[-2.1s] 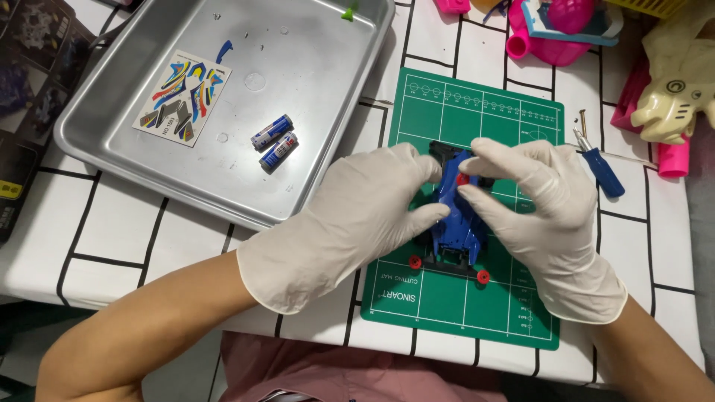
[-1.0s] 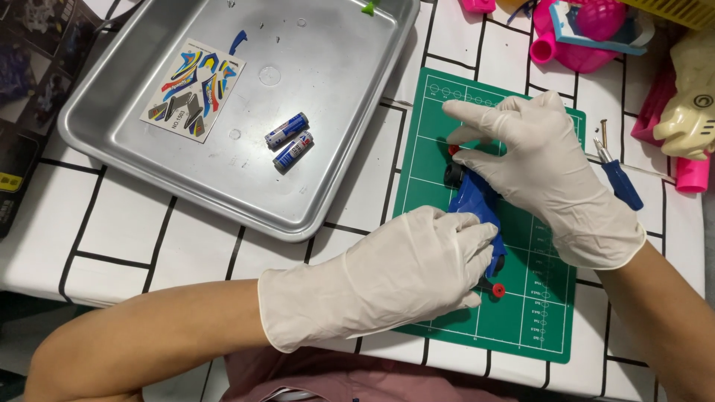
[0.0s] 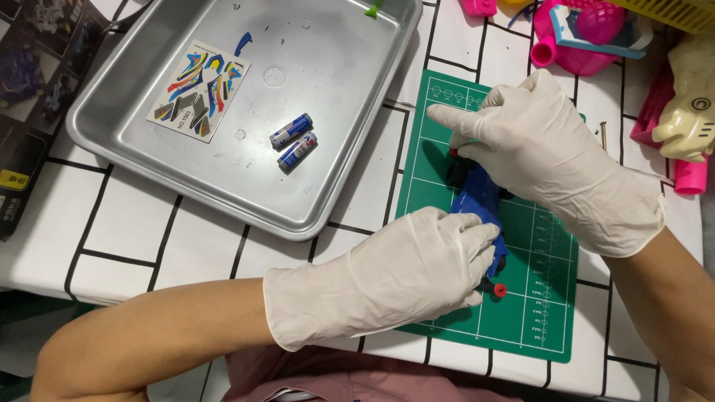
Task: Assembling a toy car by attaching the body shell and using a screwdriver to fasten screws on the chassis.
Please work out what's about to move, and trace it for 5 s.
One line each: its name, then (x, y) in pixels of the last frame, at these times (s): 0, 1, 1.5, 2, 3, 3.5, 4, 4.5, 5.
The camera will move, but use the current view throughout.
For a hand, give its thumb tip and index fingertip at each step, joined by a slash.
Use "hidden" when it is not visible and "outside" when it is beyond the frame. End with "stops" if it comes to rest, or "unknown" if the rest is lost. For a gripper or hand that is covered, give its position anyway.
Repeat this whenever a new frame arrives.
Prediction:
blue-handled screwdriver: (625, 181) (625, 181) (625, 181) (615, 174) (621, 193) (535, 241) (531, 243) (564, 265) (587, 279)
small metal screw: (266, 28) (266, 28) (266, 28) hidden hidden (479, 234) (478, 235) hidden hidden
left hand: (479, 300)/(489, 247) (503, 203)/(474, 195) (240, 19)/(243, 18) (237, 29)/(241, 2) (450, 155)/(468, 130) (466, 233)/(508, 195) (469, 235)/(510, 194) (468, 236)/(514, 201) (479, 241)/(520, 208)
right hand: (458, 138)/(432, 111) (584, 171)/(598, 144) (681, 148)/(689, 134) (596, 189)/(618, 161) (601, 194)/(592, 169) (534, 254)/(528, 224) (527, 255)/(523, 227) (533, 272)/(551, 237) (564, 290)/(656, 251)

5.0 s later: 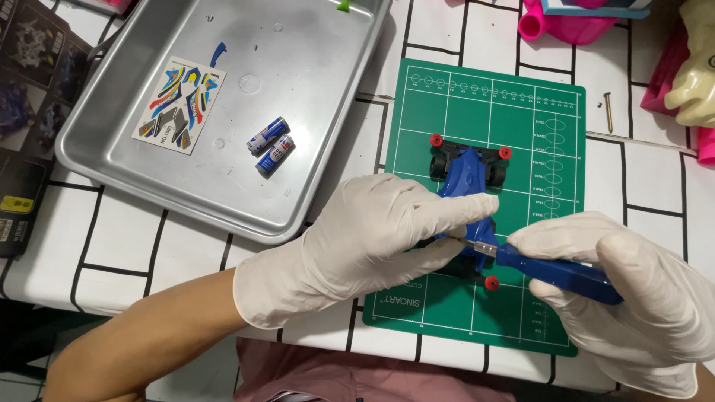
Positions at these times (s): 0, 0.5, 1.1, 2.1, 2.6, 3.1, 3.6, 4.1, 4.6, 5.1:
blue-handled screwdriver: (542, 269) (531, 278) (534, 276) (460, 266) (457, 268) (450, 267) (441, 272) (439, 272) (435, 273) (432, 276)
left hand: (457, 233)/(487, 196) (456, 250)/(493, 214) (452, 253)/(492, 211) (399, 280)/(403, 265) (402, 281)/(406, 267) (407, 284)/(412, 268) (405, 272)/(417, 273) stops
right hand: (539, 280)/(611, 235) (548, 292)/(544, 246) (529, 278)/(555, 241) (465, 276)/(469, 241) (457, 277)/(462, 248) (450, 276)/(456, 249) (454, 278)/(452, 264) (462, 279)/(452, 268) (463, 296)/(448, 275) (452, 290)/(444, 283)

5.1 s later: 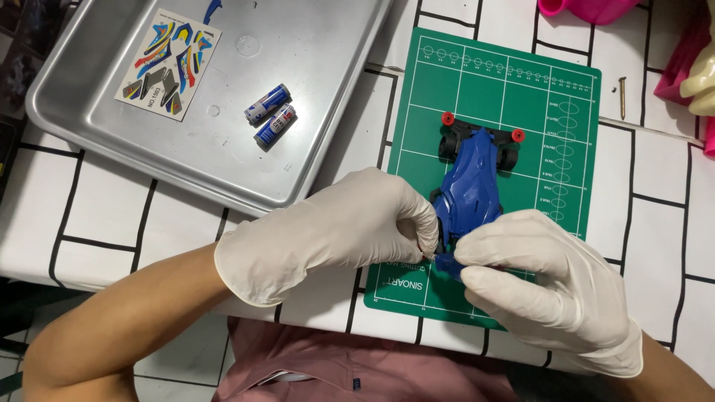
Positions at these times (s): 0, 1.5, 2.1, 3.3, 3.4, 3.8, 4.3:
blue-handled screwdriver: (449, 264) (453, 264) (470, 266) (630, 176) (630, 173) (635, 185) (599, 252)
right hand: (467, 277)/(464, 271) (468, 275)/(469, 256) (459, 273)/(477, 238) (641, 173)/(687, 117) (639, 174)/(689, 118) (638, 198)/(690, 142) (599, 263)/(620, 233)

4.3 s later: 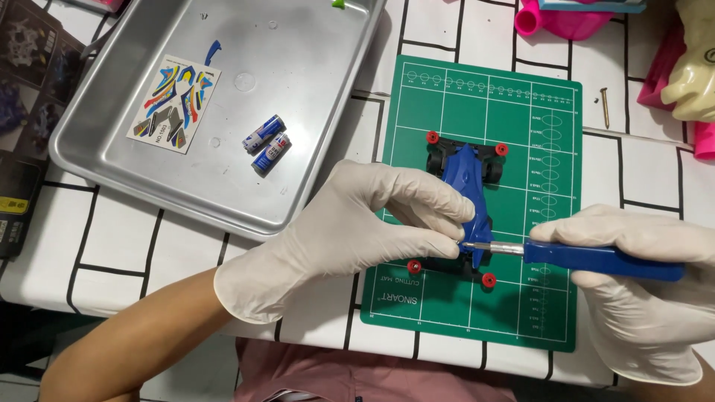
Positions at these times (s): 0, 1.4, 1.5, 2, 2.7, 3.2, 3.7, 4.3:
blue-handled screwdriver: (575, 258) (555, 275) (555, 275) (571, 270) (568, 268) (558, 282) (530, 280) (521, 281)
small metal screw: (461, 245) (456, 236) (455, 237) (461, 235) (461, 238) (494, 280) (496, 279) hidden
left hand: (454, 257)/(467, 211) (460, 248)/(464, 205) (461, 247)/(465, 207) (461, 250)/(468, 201) (462, 251)/(467, 208) (463, 275)/(488, 233) (472, 296)/(500, 260) (491, 295)/(491, 280)
right hand: (575, 268)/(595, 238) (543, 263)/(571, 288) (548, 263)/(575, 277) (560, 272)/(543, 252) (565, 265)/(562, 225) (561, 290)/(543, 248) (533, 291)/(524, 253) (527, 293)/(520, 261)

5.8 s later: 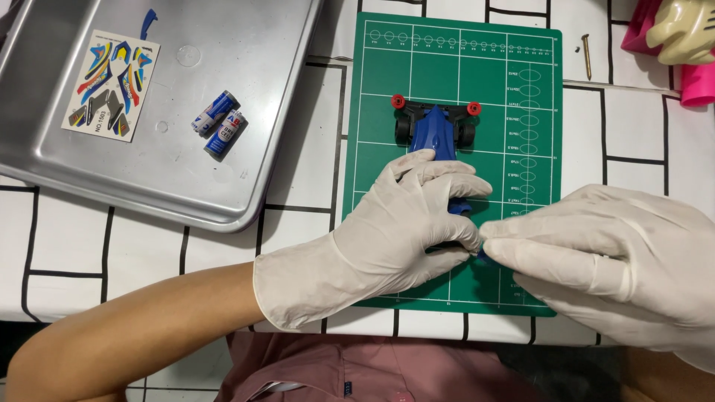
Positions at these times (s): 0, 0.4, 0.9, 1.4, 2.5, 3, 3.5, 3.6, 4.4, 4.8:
blue-handled screwdriver: (481, 254) (482, 255) (500, 254) (506, 255) (487, 257) (496, 257) (488, 257) stops
left hand: (471, 255)/(469, 254) (468, 260)/(466, 254) (468, 269)/(471, 256) (463, 260)/(460, 255) (476, 257)/(467, 250) (474, 269)/(474, 244) (468, 272)/(474, 240) (467, 270)/(473, 242) (469, 265)/(468, 246) (463, 252)/(468, 243)
right hand: (532, 278)/(496, 241) (533, 274)/(500, 236) (554, 292)/(522, 243) (568, 285)/(528, 244) (539, 286)/(487, 252) (576, 295)/(510, 255) (567, 277)/(497, 255) (562, 275)/(497, 252) (544, 267)/(498, 251) (545, 255)/(508, 240)

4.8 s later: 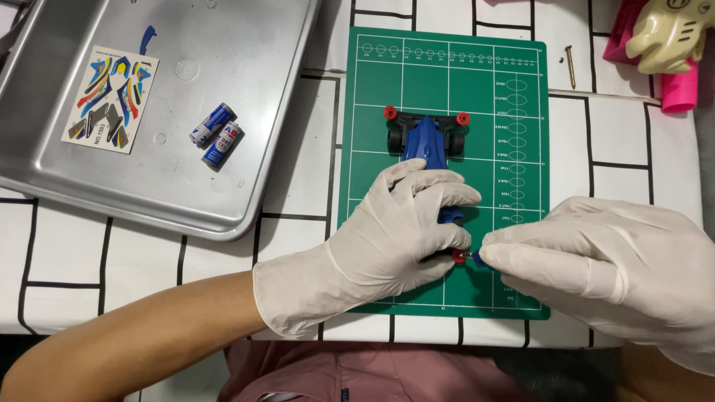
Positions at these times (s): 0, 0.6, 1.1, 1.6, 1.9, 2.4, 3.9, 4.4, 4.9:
blue-handled screwdriver: (478, 259) (507, 267) (507, 262) (482, 255) (499, 258) (479, 257) (502, 261) (529, 258) (595, 184)
left hand: (455, 256)/(460, 248) (458, 254)/(458, 248) (457, 256)/(459, 247) (458, 255)/(458, 248) (460, 255)/(458, 247) (458, 256)/(459, 246) (456, 256)/(457, 249) (455, 271)/(467, 249) (372, 112)/(384, 87)
right hand: (532, 258)/(495, 244) (519, 280)/(500, 244) (510, 274)/(502, 237) (504, 271)/(490, 246) (490, 276)/(490, 235) (498, 268)/(483, 236) (502, 275)/(489, 241) (515, 271)/(510, 238) (568, 196)/(573, 160)

